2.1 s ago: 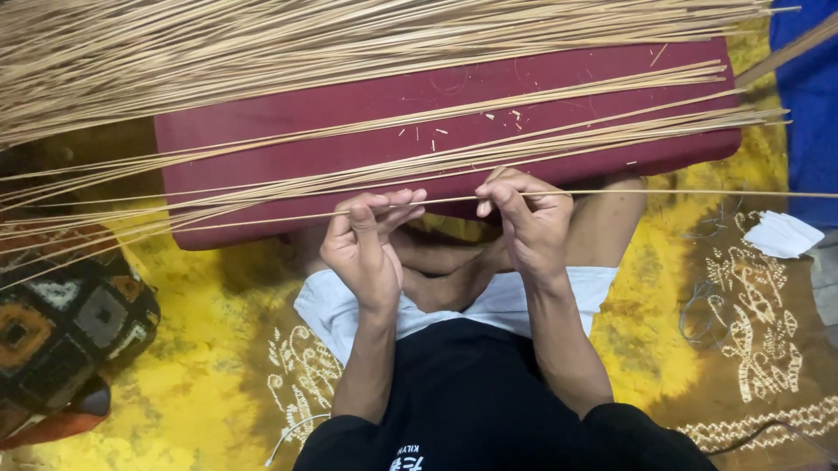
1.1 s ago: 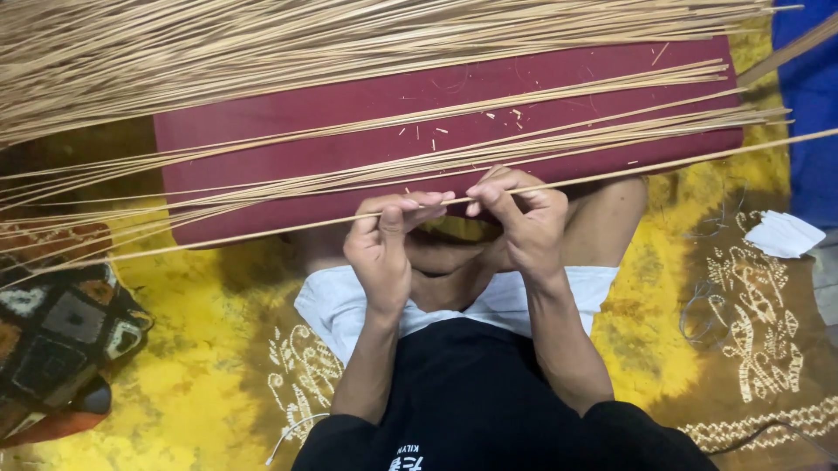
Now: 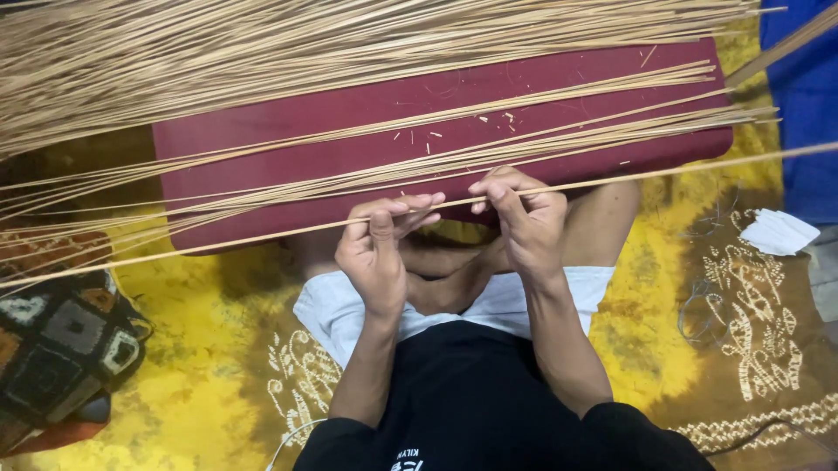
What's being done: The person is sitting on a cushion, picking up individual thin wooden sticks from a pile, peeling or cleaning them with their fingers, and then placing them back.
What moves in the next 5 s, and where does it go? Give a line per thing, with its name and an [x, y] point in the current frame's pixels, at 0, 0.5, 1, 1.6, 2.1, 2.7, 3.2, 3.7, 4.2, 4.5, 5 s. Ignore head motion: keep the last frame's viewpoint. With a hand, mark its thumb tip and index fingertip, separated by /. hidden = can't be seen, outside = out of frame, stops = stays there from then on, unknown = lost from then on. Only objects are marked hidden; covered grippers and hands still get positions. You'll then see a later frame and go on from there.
long thin wooden stick: [426, 208] [426, 207] [427, 216] [428, 209] [427, 212] [428, 211] [426, 219] [425, 206] [420, 177] [417, 161] [418, 175]
left hand: [375, 209]/[403, 211] [349, 214]/[381, 212] [366, 227]/[397, 226] [349, 223]/[382, 220] [355, 223]/[386, 222] [357, 227]/[392, 223] [374, 230]/[406, 235] [373, 222]/[406, 221] [355, 192]/[383, 187] [352, 172]/[377, 169] [349, 186]/[378, 186]
right hand: [493, 183]/[473, 189] [510, 199]/[488, 186] [491, 205]/[500, 199] [503, 200]/[485, 197] [492, 206]/[490, 201] [515, 184]/[489, 197] [487, 191]/[484, 195] [488, 177]/[481, 184] [522, 121]/[510, 138] [504, 112]/[494, 99] [486, 165]/[478, 155]

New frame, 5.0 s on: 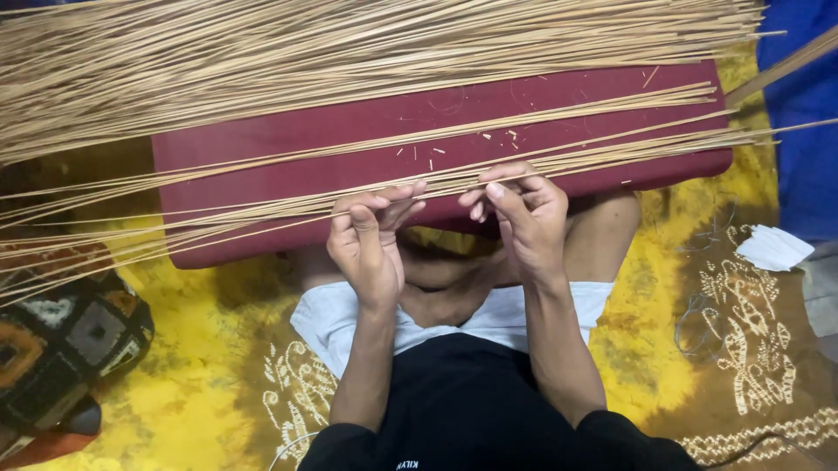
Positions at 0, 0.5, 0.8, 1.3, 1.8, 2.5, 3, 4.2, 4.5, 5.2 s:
long thin wooden stick: [422, 195] [424, 234] [425, 247] [427, 234] [427, 235] [429, 242] [430, 228] stops
left hand: [353, 206]/[381, 205] [363, 248]/[401, 244] [393, 258]/[431, 255] [349, 243]/[384, 240] [358, 244]/[392, 241] [389, 245]/[423, 249] [363, 236]/[395, 234] [375, 243]/[410, 241] [372, 243]/[404, 240] [343, 239]/[377, 235]
right hand: [489, 186]/[481, 174] [498, 224]/[496, 220] [553, 200]/[507, 223] [488, 236]/[480, 226] [491, 232]/[487, 228] [512, 223]/[506, 224] [481, 222]/[472, 222] [520, 206]/[484, 218] [499, 209]/[480, 224] [468, 237]/[460, 223]

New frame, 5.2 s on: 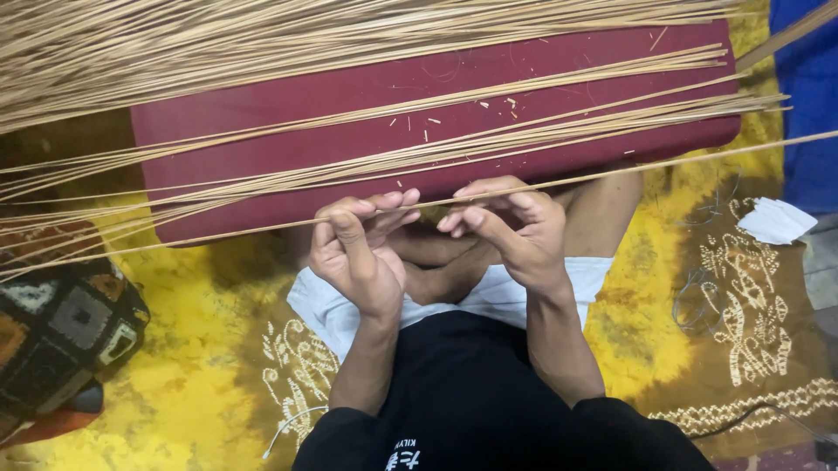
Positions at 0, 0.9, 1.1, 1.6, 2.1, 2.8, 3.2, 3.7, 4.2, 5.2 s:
long thin wooden stick: [422, 205] [415, 191] [413, 186] [417, 206] [418, 199] [420, 208] [420, 212] [421, 204] [421, 214] [422, 197]
left hand: [332, 215]/[367, 211] [323, 208]/[358, 202] [323, 206]/[355, 198] [343, 222]/[378, 213] [391, 196]/[379, 192] [394, 204]/[388, 207] [383, 203]/[377, 208] [387, 199]/[380, 204] [384, 228]/[409, 219] [367, 198]/[392, 189]
right hand: [463, 211]/[454, 197] [489, 115]/[480, 154] [453, 206]/[458, 124] [491, 201]/[488, 188] [504, 178]/[484, 188] [496, 193]/[477, 197] [473, 209]/[466, 206] [501, 188]/[486, 191] [506, 177]/[493, 193] [511, 172]/[493, 148]

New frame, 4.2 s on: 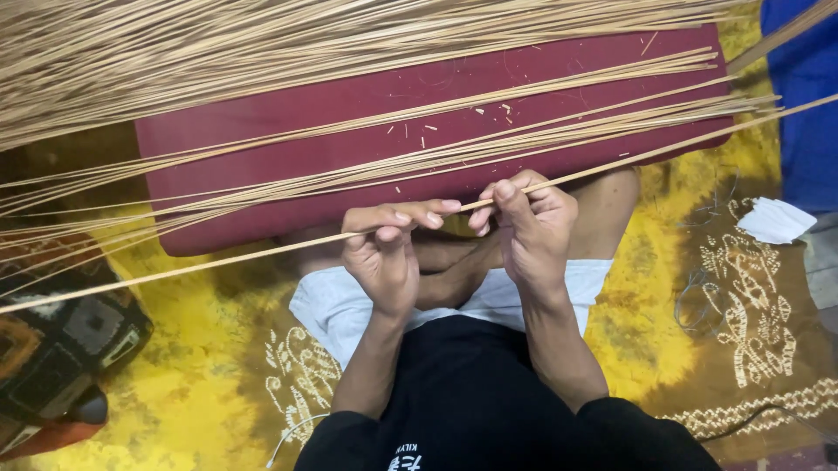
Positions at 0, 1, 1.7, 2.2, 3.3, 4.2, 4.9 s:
long thin wooden stick: [419, 218] [420, 202] [420, 205] [412, 202] [375, 200] [375, 201] [340, 211]
left hand: [382, 232]/[408, 223] [366, 203]/[391, 194] [358, 210]/[386, 205] [367, 201]/[393, 199] [364, 193]/[385, 190] [373, 192]/[385, 188] [404, 191]/[397, 190]
right hand: [503, 181]/[490, 197] [507, 176]/[489, 153] [485, 195]/[474, 179] [506, 177]/[485, 167] [539, 165]/[503, 165] [531, 163]/[517, 166] [504, 176]/[488, 167]

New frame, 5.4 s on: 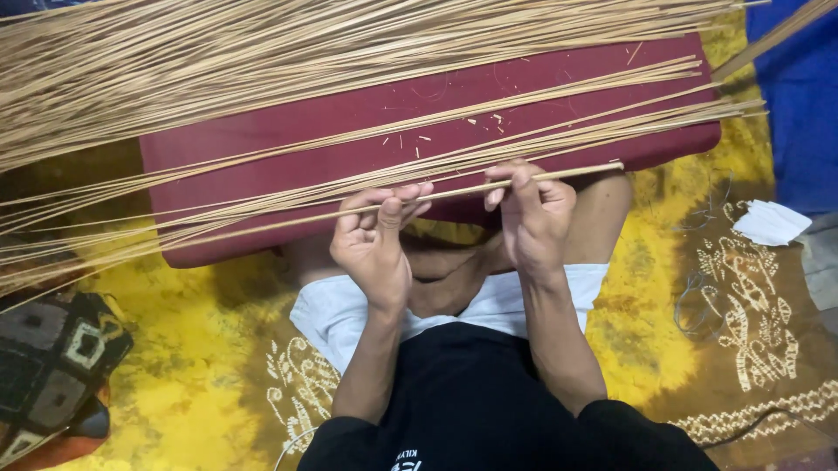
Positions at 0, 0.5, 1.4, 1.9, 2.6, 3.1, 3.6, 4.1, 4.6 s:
long thin wooden stick: [318, 217] [316, 217] [311, 224] [305, 218] [295, 216] [298, 221] [299, 232] [301, 217] [298, 213]
left hand: [392, 195]/[386, 195] [373, 204]/[377, 202] [387, 199]/[386, 201] [406, 189]/[390, 190] [409, 187]/[392, 192] [402, 197]/[403, 197] [393, 197]/[395, 193] [383, 193]/[384, 189] [383, 189]/[379, 185]
right hand: [517, 173]/[494, 173] [483, 211]/[475, 199] [477, 200]/[464, 206] [514, 167]/[484, 183] [509, 176]/[472, 188] [486, 187]/[480, 186] [491, 167]/[487, 179] [461, 199]/[460, 212] [488, 145]/[519, 103]

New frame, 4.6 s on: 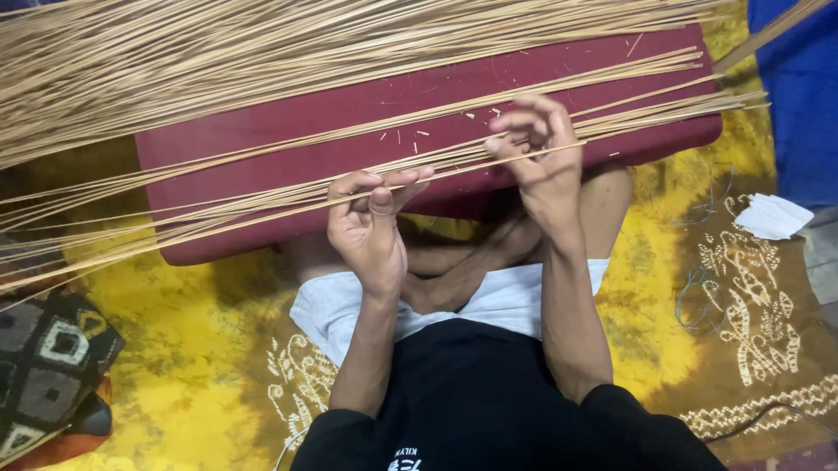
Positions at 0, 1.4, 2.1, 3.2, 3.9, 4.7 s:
long thin wooden stick: [295, 211] [270, 204] [271, 208] [281, 210] [280, 202] [288, 200]
left hand: [379, 185]/[375, 181] [399, 182]/[378, 186] [399, 184]/[378, 188] [443, 182]/[415, 171] [425, 178]/[403, 182] [454, 171]/[425, 154]
right hand: [486, 139]/[517, 96] [492, 191]/[478, 180] [505, 190]/[484, 188] [517, 169]/[507, 168] [494, 182]/[489, 187] [517, 161]/[513, 160]

